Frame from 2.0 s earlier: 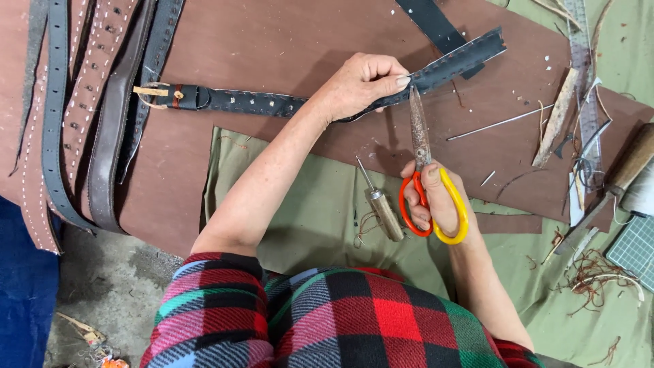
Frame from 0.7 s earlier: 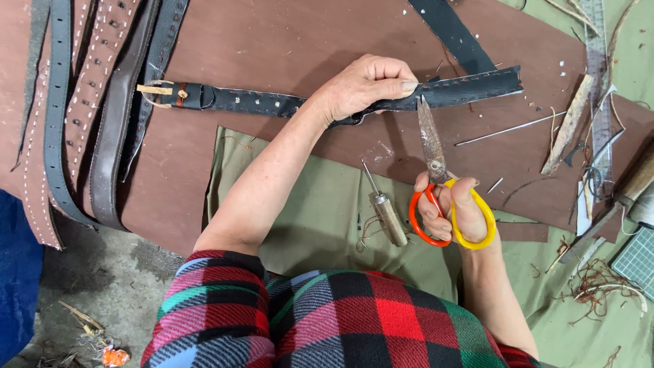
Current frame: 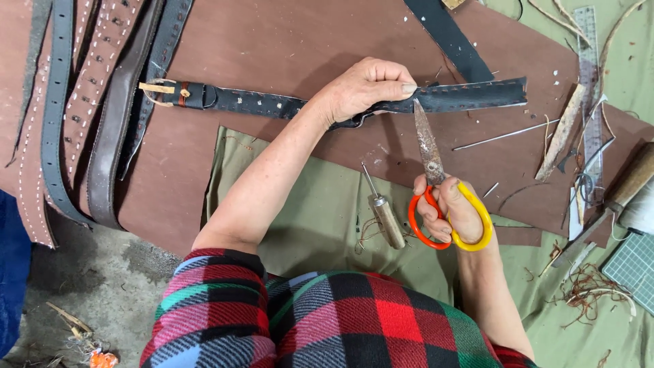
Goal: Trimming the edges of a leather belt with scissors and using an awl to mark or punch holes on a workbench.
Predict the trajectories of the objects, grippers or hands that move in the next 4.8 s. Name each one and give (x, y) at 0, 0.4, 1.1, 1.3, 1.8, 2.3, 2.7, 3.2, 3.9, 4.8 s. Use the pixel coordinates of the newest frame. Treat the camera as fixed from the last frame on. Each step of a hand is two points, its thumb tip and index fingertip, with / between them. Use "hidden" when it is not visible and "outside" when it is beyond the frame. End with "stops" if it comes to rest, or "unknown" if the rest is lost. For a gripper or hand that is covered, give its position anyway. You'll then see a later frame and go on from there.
left hand: (413, 90)/(407, 104) (413, 87)/(409, 101) (417, 89)/(405, 103) (417, 89)/(407, 103) (418, 89)/(407, 103) (415, 87)/(404, 101) (416, 88)/(409, 102) (416, 85)/(408, 101) (413, 82)/(407, 96) (415, 80)/(413, 88)
right hand: (451, 179)/(415, 192) (466, 172)/(426, 193) (500, 188)/(425, 190) (484, 189)/(421, 197) (469, 181)/(420, 194) (470, 177)/(425, 195) (482, 181)/(422, 195) (491, 180)/(418, 194) (471, 169)/(422, 186) (486, 173)/(419, 182)

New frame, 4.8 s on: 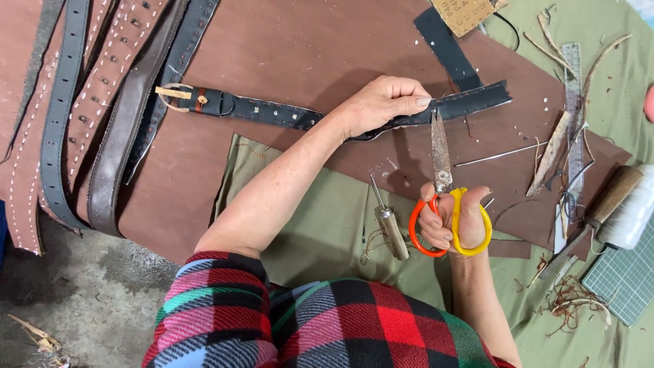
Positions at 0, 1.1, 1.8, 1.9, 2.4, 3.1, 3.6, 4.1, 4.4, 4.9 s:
black leather belt with buckle: (309, 120) (309, 118) (306, 120) (306, 120) (306, 120) (303, 120) (303, 119) (308, 120) (310, 120) (321, 124)
scissors with red and yellow handles: (443, 181) (440, 179) (441, 179) (441, 179) (439, 178) (438, 175) (438, 176) (465, 186) (471, 185) (505, 144)
left hand: (428, 100)/(424, 107) (430, 97)/(426, 104) (426, 99)/(422, 106) (426, 98)/(422, 106) (426, 100)/(423, 108) (424, 97)/(419, 105) (424, 97)/(420, 106) (430, 101)/(431, 106) (433, 108)/(438, 106) (439, 128)/(445, 127)
right hand: (489, 189)/(424, 196) (479, 185)/(423, 196) (478, 185)/(424, 195) (478, 184)/(425, 194) (486, 190)/(417, 190) (476, 182)/(419, 190) (471, 181)/(422, 189) (517, 200)/(442, 199) (488, 197)/(444, 185) (488, 124)/(489, 122)

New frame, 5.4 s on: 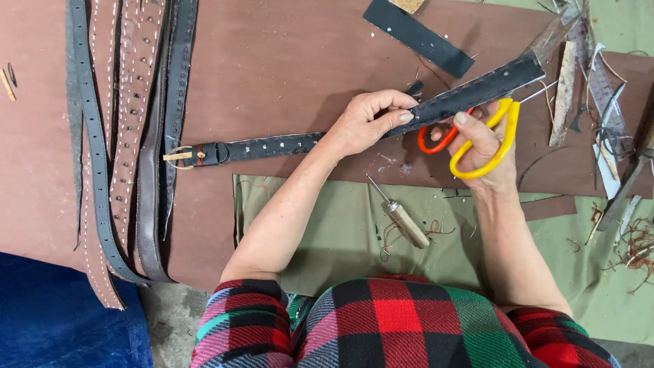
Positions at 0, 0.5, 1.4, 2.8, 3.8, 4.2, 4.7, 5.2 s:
black leather belt with buckle: (310, 142) (333, 140) (307, 148) (309, 149) (319, 150) (318, 150) (317, 150) (312, 149)
scissors with red and yellow handles: (503, 105) (501, 108) (460, 163) (435, 164) (434, 162) (430, 157) stops
left hand: (411, 117)/(416, 109) (423, 144)/(426, 112) (394, 91)/(405, 88) (394, 90)/(404, 91) (393, 95)/(404, 88) (389, 91)/(401, 89) (390, 91)/(401, 92) (388, 89)/(398, 97)
right hand: (457, 118)/(472, 90) (462, 101)/(472, 88) (496, 171)/(433, 163) (447, 167)/(417, 178) (446, 152)/(417, 177) (434, 156)/(415, 170) (445, 150)/(405, 173) (436, 160)/(411, 176)

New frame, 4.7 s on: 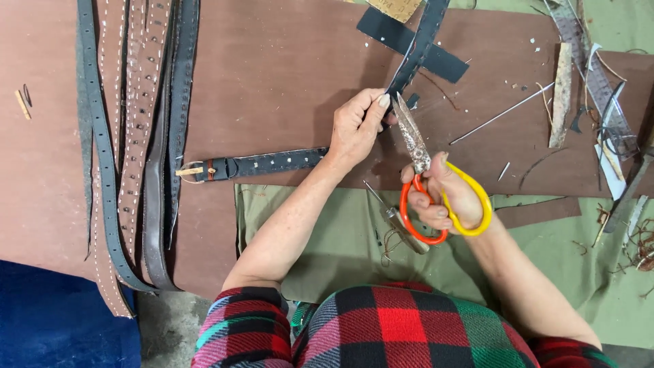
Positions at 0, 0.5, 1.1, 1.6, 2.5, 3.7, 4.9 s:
black leather belt with buckle: (316, 156) (311, 156) (315, 156) (316, 156) (312, 155) (307, 157) (295, 164)
scissors with red and yellow handles: (422, 166) (427, 164) (456, 160) (442, 160) (424, 163) (430, 167) (575, 173)
left hand: (385, 97)/(396, 98) (382, 96)/(393, 103) (389, 105)/(394, 116) (388, 101)/(397, 111) (387, 99)/(396, 109) (383, 94)/(392, 103) (373, 139)/(375, 133)
right hand: (442, 154)/(404, 177) (433, 164)/(410, 180) (442, 179)/(478, 161) (429, 171)/(438, 183) (423, 163)/(407, 183) (438, 167)/(411, 181) (404, 234)/(416, 210)

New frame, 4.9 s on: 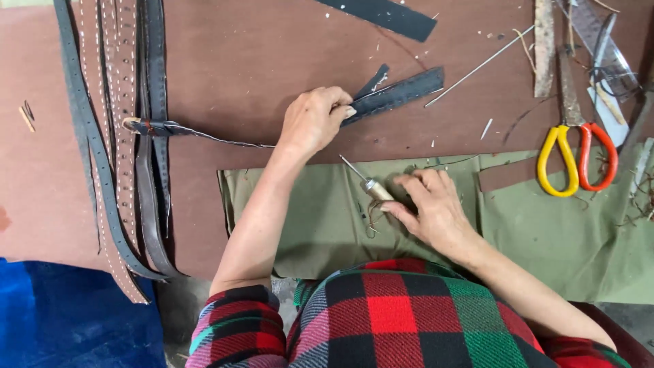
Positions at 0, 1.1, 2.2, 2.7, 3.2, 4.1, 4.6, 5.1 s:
black leather belt with buckle: (272, 146) (278, 152) (250, 148) (253, 149) (251, 146) (322, 119) (333, 113) (330, 117)
awl with light wooden handle: (376, 190) (426, 144) (414, 130) (416, 133) (413, 135) (433, 114) (430, 111) (408, 110)
left hand: (346, 112)/(349, 107) (348, 124)/(343, 109) (317, 126)/(324, 113) (318, 126)/(327, 112) (317, 126)/(326, 108) (322, 121)/(326, 103) (321, 113)/(337, 106) (322, 112)/(335, 107)
right hand: (387, 205)/(396, 179) (437, 156)/(445, 137) (424, 142)/(431, 126) (426, 147)/(435, 129) (422, 152)/(432, 131) (445, 118)/(444, 111) (445, 115)/(444, 110) (416, 116)/(419, 107)

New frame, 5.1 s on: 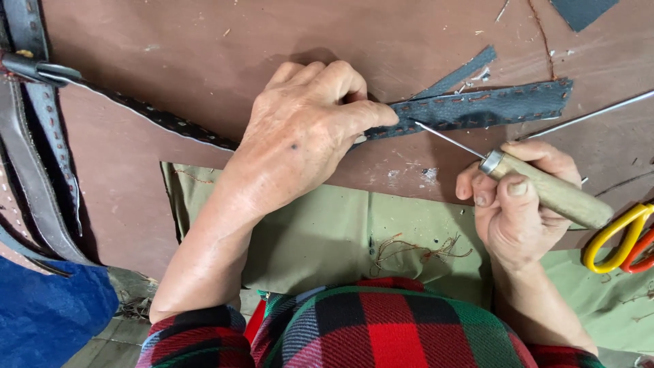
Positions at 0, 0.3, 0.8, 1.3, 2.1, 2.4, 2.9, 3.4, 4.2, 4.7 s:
black leather belt with buckle: (376, 132) (374, 129) (374, 128) (364, 167) (288, 198) (293, 206) (279, 164) (288, 196) (275, 164) (272, 135)
awl with light wooden handle: (511, 172) (508, 170) (497, 180) (470, 173) (453, 143) (459, 167) (459, 168) (460, 168) (452, 241) (480, 177)
chisel with thick wooden handle: hidden hidden hidden hidden outside outside (620, 350) outside outside outside
left hand: (363, 115)/(390, 119) (351, 120)/(386, 112) (348, 120)/(386, 112) (415, 199)/(432, 107) (457, 170)/(478, 129) (467, 194)/(491, 155) (446, 159)/(442, 144) (466, 195)/(491, 163) (432, 167)/(455, 140) (384, 119)/(394, 103)
right hand: (517, 183)/(517, 154) (509, 180)/(511, 153) (474, 182)/(496, 160) (422, 172)/(451, 140) outside outside (550, 328)/(644, 306) (627, 343)/outside (472, 257)/(454, 258) (471, 221)/(546, 194)

